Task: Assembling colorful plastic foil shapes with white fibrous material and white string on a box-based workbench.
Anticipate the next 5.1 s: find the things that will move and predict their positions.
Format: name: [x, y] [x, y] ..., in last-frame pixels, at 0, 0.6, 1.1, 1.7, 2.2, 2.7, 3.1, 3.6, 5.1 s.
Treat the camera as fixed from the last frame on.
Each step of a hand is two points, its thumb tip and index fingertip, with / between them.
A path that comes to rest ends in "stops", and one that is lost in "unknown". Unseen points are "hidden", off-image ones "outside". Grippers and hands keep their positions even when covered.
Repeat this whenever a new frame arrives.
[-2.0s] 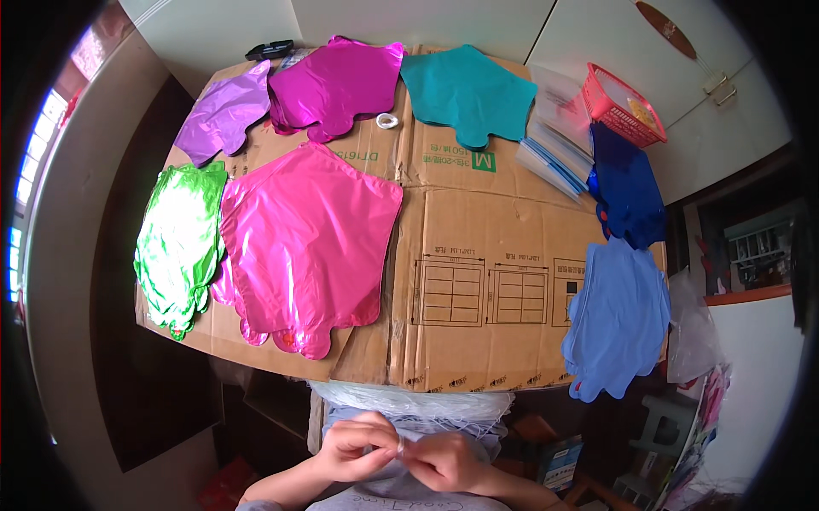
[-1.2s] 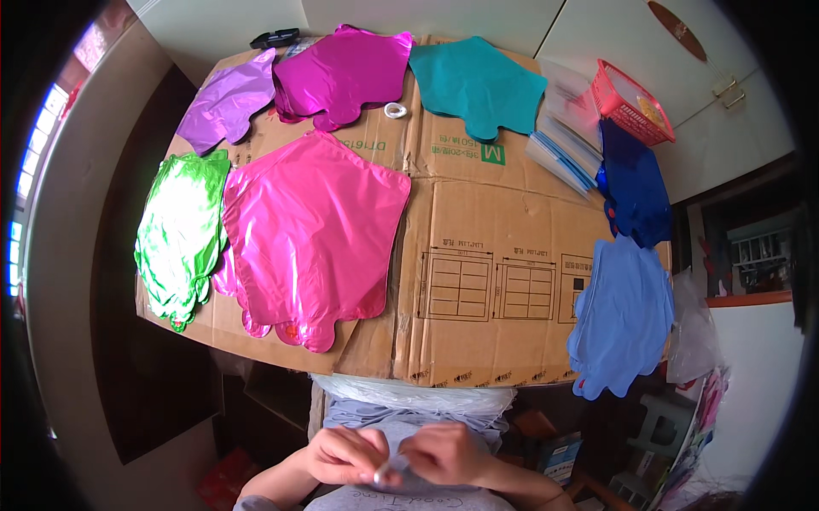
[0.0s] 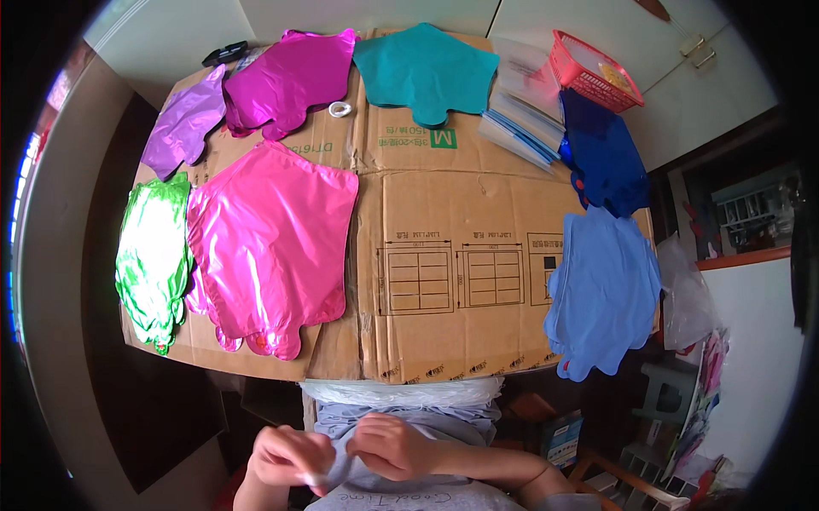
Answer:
white ribbon string (first): [314, 480] [312, 450] [177, 446] [143, 425] [413, 367] [406, 418] [408, 443] [377, 430] [353, 480]
left hand: [321, 473]/[327, 473] [302, 450]/[306, 452] unknown
right hand: [359, 451]/[352, 446] [329, 441]/[325, 435] [312, 398]/[305, 392] [378, 466]/[365, 476] [643, 352]/[650, 312] [437, 420]/[434, 426] [407, 449]/[406, 442] [385, 452]/[383, 450] [367, 454]/[369, 447]

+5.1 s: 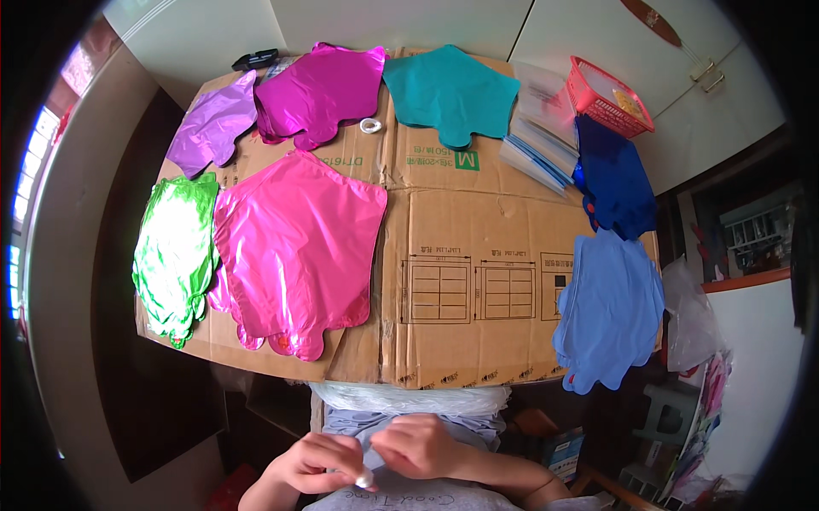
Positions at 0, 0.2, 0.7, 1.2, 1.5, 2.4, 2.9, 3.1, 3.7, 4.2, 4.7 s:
white ribbon string (first): [365, 479] [358, 455] [352, 437] [386, 436] [394, 430] [402, 411] [402, 426] [393, 420] [347, 244] [367, 142] [361, 139]
left hand: [352, 469]/[361, 468] [348, 456]/[358, 456] [338, 450]/[346, 448] [377, 451]/[386, 444] [389, 444]/[398, 434] [396, 429]/[407, 414] [396, 435]/[405, 429] [393, 427]/[384, 411] [277, 316]/[266, 292] [271, 341]/[267, 334] [370, 409]/[373, 400]
right hand: [379, 455]/[381, 448] [374, 458]/[378, 453] [370, 457]/[371, 452] [389, 460]/[390, 456] [399, 446]/[400, 442] [419, 423]/[412, 412] [410, 434]/[398, 410] [404, 420]/[398, 406] [354, 227]/[350, 234] [374, 136]/[382, 138] [430, 439]/[410, 431]

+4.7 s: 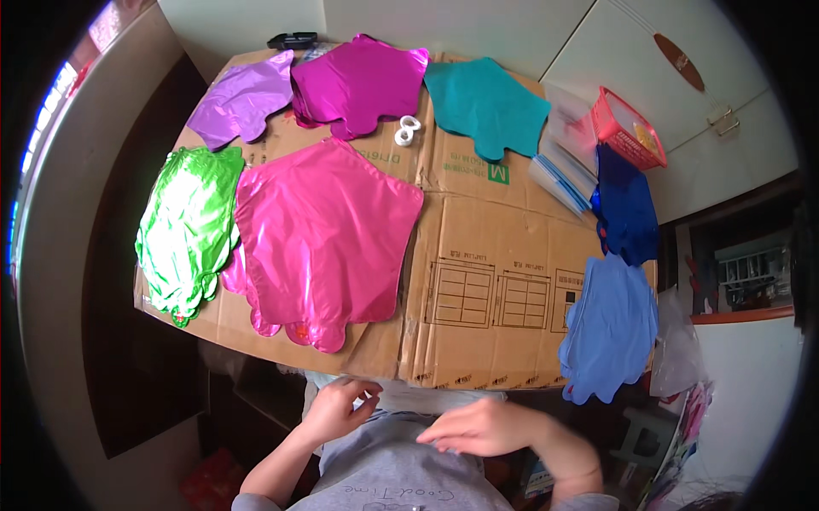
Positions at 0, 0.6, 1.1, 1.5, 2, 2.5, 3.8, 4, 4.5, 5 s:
white ribbon string (second): hidden hidden hidden hidden [529, 450] [721, 267] [491, 124] [504, 136] [477, 75] [448, 83]
left hand: [376, 404]/[380, 395] [407, 393]/[405, 383] [357, 385]/[362, 370] [419, 409]/[420, 398] [410, 401]/[409, 395] [408, 395]/[412, 386] [533, 128]/[537, 141] [475, 103]/[493, 140] [471, 96]/[490, 81] [478, 183]/[483, 173]
right hand: [442, 435]/[424, 427] [444, 404]/[446, 399] [447, 414]/[447, 405] [437, 407]/[441, 401] [581, 468]/[579, 468] unknown

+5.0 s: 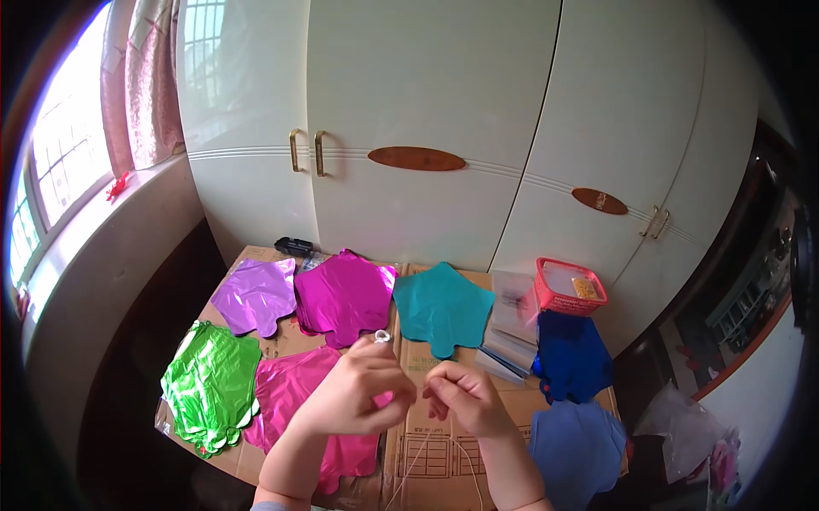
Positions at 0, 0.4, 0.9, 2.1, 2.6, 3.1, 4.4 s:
white ribbon string (second): [384, 339] [387, 400] outside outside outside outside outside
left hand: [401, 396]/[405, 390] [371, 410]/[376, 408] outside outside outside outside outside
right hand: [425, 379]/[413, 390] [399, 411]/[390, 423] outside outside outside outside outside

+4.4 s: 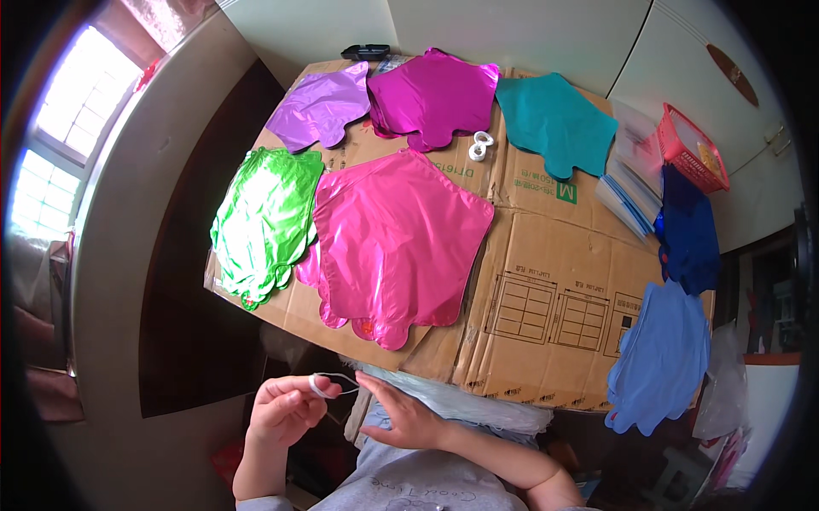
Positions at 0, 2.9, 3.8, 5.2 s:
white ribbon string (second): [320, 385] [147, 355] [350, 361] [366, 456]
left hand: [294, 394]/[320, 378] [58, 348]/[64, 341] [356, 361]/[355, 364] [289, 391]/[275, 382]
right hand: [366, 425]/[360, 382] [391, 416]/[386, 414] [419, 426]/[411, 425] unknown

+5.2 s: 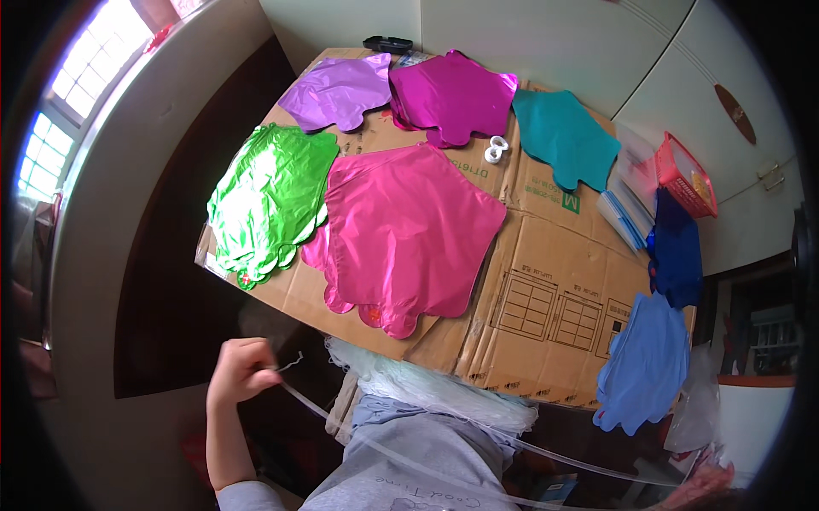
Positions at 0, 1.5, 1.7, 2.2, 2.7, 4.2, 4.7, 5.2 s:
white ribbon string (second): [371, 446] [407, 433] [367, 412] [377, 366] [425, 398] [420, 388] [428, 398] [436, 400]
left hand: [286, 378]/[268, 368] [283, 367]/[275, 356] [260, 370]/[266, 358] [343, 387]/[387, 362] [406, 403]/[419, 402] [417, 390]/[433, 387] [424, 402]/[439, 399] [431, 402]/[449, 398]
right hand: [719, 489]/[719, 472] [690, 471]/[693, 475] [635, 479]/[649, 465] [369, 398]/[367, 367] [455, 367]/[458, 365] [435, 403]/[433, 399] [445, 396]/[443, 396] [452, 392]/[450, 392]

